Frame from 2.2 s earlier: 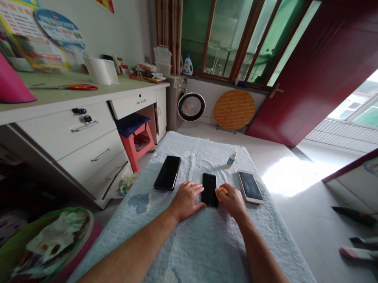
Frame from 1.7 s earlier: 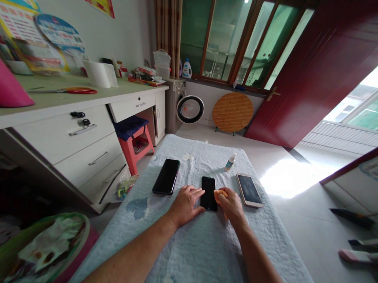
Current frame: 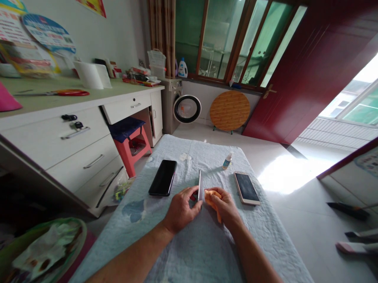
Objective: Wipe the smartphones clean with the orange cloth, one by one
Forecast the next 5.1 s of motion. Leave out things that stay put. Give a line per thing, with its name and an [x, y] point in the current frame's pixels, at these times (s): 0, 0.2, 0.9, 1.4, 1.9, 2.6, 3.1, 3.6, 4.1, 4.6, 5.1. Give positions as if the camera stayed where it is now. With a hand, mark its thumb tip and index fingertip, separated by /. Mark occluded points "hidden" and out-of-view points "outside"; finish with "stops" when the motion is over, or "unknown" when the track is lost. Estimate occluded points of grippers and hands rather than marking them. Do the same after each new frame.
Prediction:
silver iPhone with black screen: [200, 186] [200, 186] [202, 193] [201, 193] [201, 193] [201, 194] [205, 193] stops
orange cloth: [213, 197] [213, 197] [212, 192] [206, 194] [204, 205] [204, 200] [210, 192] [207, 206] [210, 198] [211, 176] [201, 179]
left hand: [200, 202]/[202, 189] [198, 201]/[201, 188] [199, 209]/[202, 191] [199, 210]/[201, 191] [200, 208]/[197, 195] [204, 209]/[196, 194] [203, 211]/[201, 189] [207, 215]/[203, 190] [206, 211]/[205, 192] stops
right hand: [209, 195]/[207, 193] [209, 193]/[208, 193] [212, 195]/[210, 192] [206, 198]/[202, 196] [207, 208]/[201, 210] [205, 203]/[201, 199] [212, 192]/[207, 191] [210, 208]/[203, 211] [213, 200]/[207, 202] [212, 176]/[208, 177] [202, 178]/[198, 180]

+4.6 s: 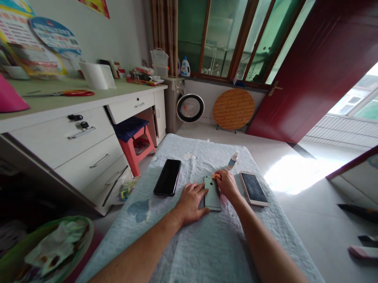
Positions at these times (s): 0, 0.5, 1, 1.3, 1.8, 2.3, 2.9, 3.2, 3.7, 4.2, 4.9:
orange cloth: [216, 176] [206, 179] [215, 176] [208, 174] [208, 175] [217, 177] [223, 193] [225, 200] [222, 204] [217, 184] [210, 177]
right hand: [218, 176]/[213, 177] [208, 177]/[203, 180] [216, 177]/[212, 175] [210, 175]/[205, 173] [210, 176]/[205, 176] [218, 177]/[215, 179] [222, 195]/[220, 197] [225, 204]/[222, 206] [224, 208]/[219, 207] [219, 184]/[216, 186] [212, 176]/[208, 180]

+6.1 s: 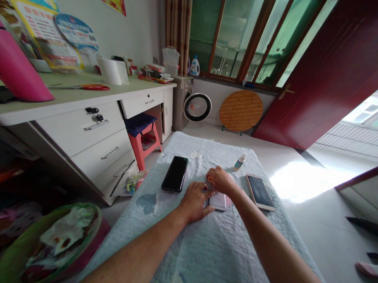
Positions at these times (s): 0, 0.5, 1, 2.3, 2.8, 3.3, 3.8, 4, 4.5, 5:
orange cloth: [209, 179] [209, 177] [208, 181] [209, 189] [208, 197] [214, 188] [212, 185] [214, 196] [222, 204] [211, 203]
left hand: [214, 210]/[216, 194] [215, 210]/[215, 194] [214, 210]/[215, 195] [212, 210]/[211, 180] [214, 208]/[210, 181] [214, 210]/[210, 183] [216, 210]/[211, 181] [215, 210]/[215, 185] [216, 211]/[216, 192] [208, 197]/[217, 190]
right hand: [210, 178]/[209, 182] [209, 178]/[208, 179] [209, 183]/[209, 184] [210, 190]/[210, 193] [211, 201]/[209, 205] [217, 186]/[213, 191] [214, 185]/[210, 189] [214, 196]/[210, 201] [223, 204]/[219, 210] [211, 202]/[207, 206]

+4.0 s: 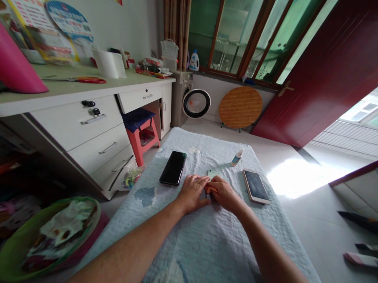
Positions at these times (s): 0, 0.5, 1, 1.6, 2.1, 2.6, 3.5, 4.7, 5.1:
orange cloth: [211, 189] [218, 197] [208, 196] [213, 207] [225, 206] [213, 201] [209, 194] [216, 183] [217, 184]
left hand: [212, 203]/[212, 179] [212, 204]/[213, 186] [205, 191]/[214, 184] [202, 191]/[214, 185] [201, 192]/[214, 185] [203, 197]/[214, 186] [212, 202]/[212, 181] stops
right hand: [211, 189]/[207, 194] [219, 197]/[215, 202] [208, 195]/[204, 199] [212, 208]/[209, 212] [227, 207]/[222, 211] [214, 202]/[210, 204] [210, 196]/[206, 199] [218, 187]/[213, 186] [215, 185]/[213, 181]

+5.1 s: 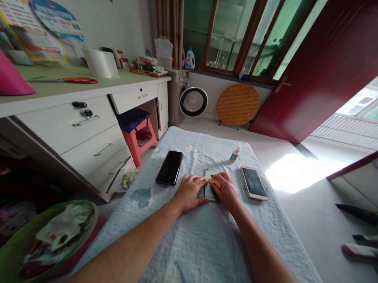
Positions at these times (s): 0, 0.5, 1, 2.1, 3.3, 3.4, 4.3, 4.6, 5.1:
orange cloth: [214, 182] [211, 193] [217, 183] [215, 197] [207, 192] [209, 187] [207, 185] [208, 181] [218, 172]
left hand: [211, 203]/[210, 183] [210, 202]/[210, 184] [211, 203]/[210, 182] [211, 202]/[210, 183] [210, 202]/[210, 179] [209, 202]/[209, 178] [208, 201]/[207, 173] [208, 201]/[207, 180] [209, 202]/[211, 186]
right hand: [212, 183]/[210, 179] [211, 194]/[205, 196] [217, 184]/[213, 185] [213, 197]/[210, 199] [207, 191]/[204, 195] [209, 187]/[206, 189] [209, 186]/[202, 187] [209, 182]/[206, 185] [219, 172]/[215, 174]

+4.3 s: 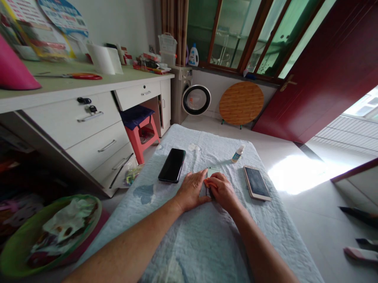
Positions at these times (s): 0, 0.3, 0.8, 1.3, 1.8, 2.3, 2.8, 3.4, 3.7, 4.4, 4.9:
orange cloth: [209, 184] [211, 179] [220, 171] [207, 172] [212, 167] [219, 168] [217, 181] [220, 195] [221, 182] [230, 175] [230, 180]
left hand: [210, 199]/[209, 171] [210, 199]/[209, 178] [212, 201]/[213, 185] stops
right hand: [211, 185]/[205, 185] [212, 180]/[208, 183] [221, 171]/[218, 173] [208, 171]/[204, 173] [214, 166]/[210, 167] [220, 168]/[216, 169] [217, 181]/[212, 182] [221, 196]/[215, 197] [221, 181]/[216, 181] [232, 176]/[227, 172] [231, 178]/[228, 178]

